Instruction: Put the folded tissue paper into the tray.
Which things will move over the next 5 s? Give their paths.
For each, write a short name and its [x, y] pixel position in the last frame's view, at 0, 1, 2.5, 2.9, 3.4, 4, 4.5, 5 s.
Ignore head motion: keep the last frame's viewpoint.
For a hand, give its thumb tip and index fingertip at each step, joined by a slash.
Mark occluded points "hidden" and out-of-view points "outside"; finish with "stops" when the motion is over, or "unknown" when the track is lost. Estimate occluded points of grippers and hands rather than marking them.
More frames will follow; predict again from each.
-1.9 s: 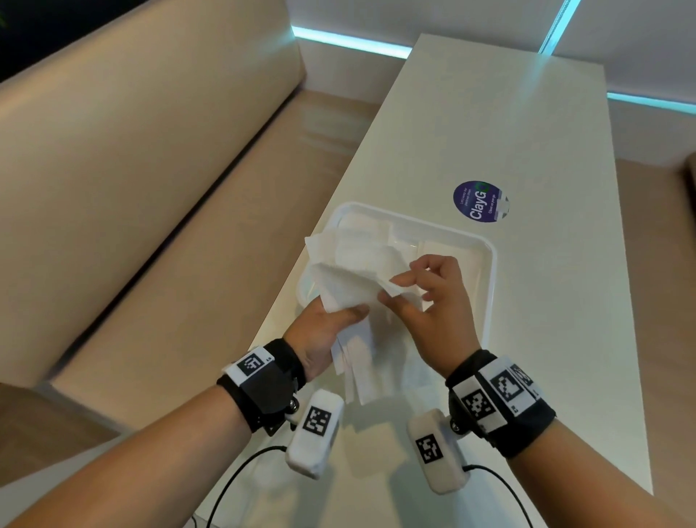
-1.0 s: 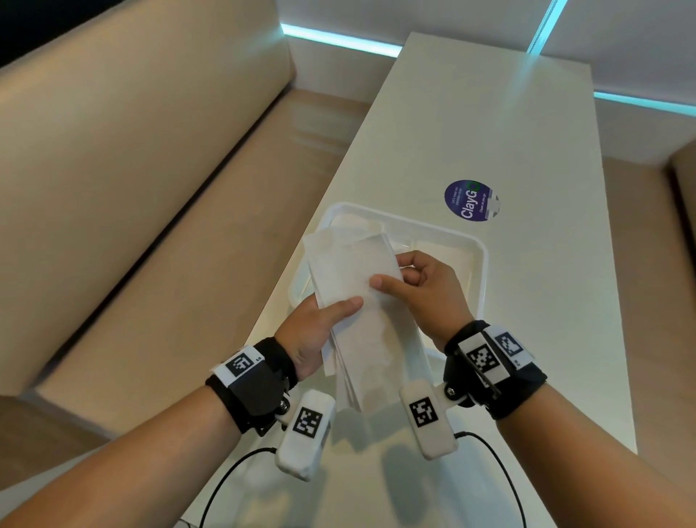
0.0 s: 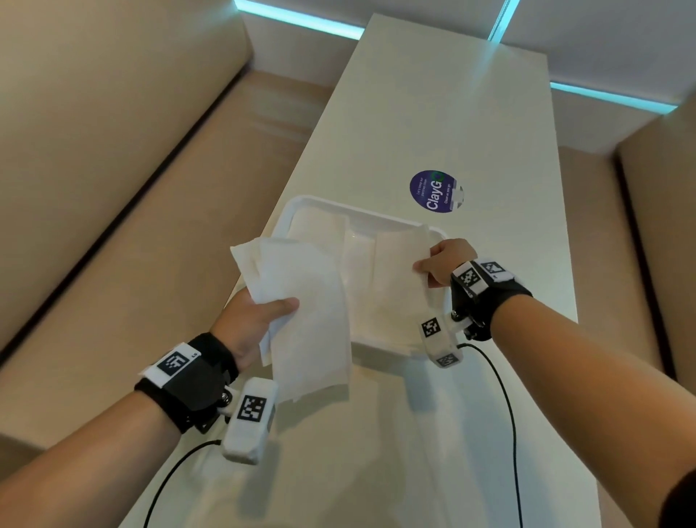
stack of folded white tissues: [301, 316] [325, 296] [324, 289] [318, 292] [314, 289] [318, 302] [319, 255] [313, 260]
left hand: [295, 304]/[299, 282] [321, 281]/[322, 265] [291, 271]/[319, 273] [282, 267]/[321, 268] [267, 259]/[318, 261] [306, 285]/[317, 268] [304, 258]/[287, 243] [289, 280]/[288, 255]
right hand: [415, 265]/[424, 265] [349, 267]/[359, 286] [341, 256]/[358, 239] [333, 261]/[352, 242] [333, 263]/[342, 239] [334, 263]/[358, 243] [343, 247]/[347, 251] [330, 249]/[346, 235]

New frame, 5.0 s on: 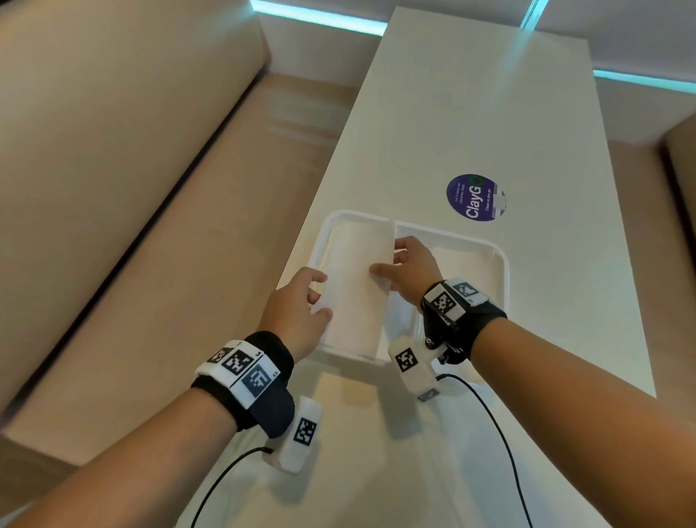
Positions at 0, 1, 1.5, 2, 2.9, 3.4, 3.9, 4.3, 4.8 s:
left hand: [327, 305]/[326, 278] [302, 314]/[300, 281] [307, 312]/[299, 264] [394, 298]/[388, 271] [439, 268]/[416, 259] [434, 265]/[424, 268] [428, 271]/[422, 279] [435, 266]/[404, 251] [440, 272]/[409, 259]
right hand: [370, 269]/[385, 252] [373, 265]/[381, 266] [406, 282]/[422, 265] [427, 302]/[442, 279] [494, 303]/[504, 270] [496, 305]/[503, 272] [493, 305]/[501, 270] stops

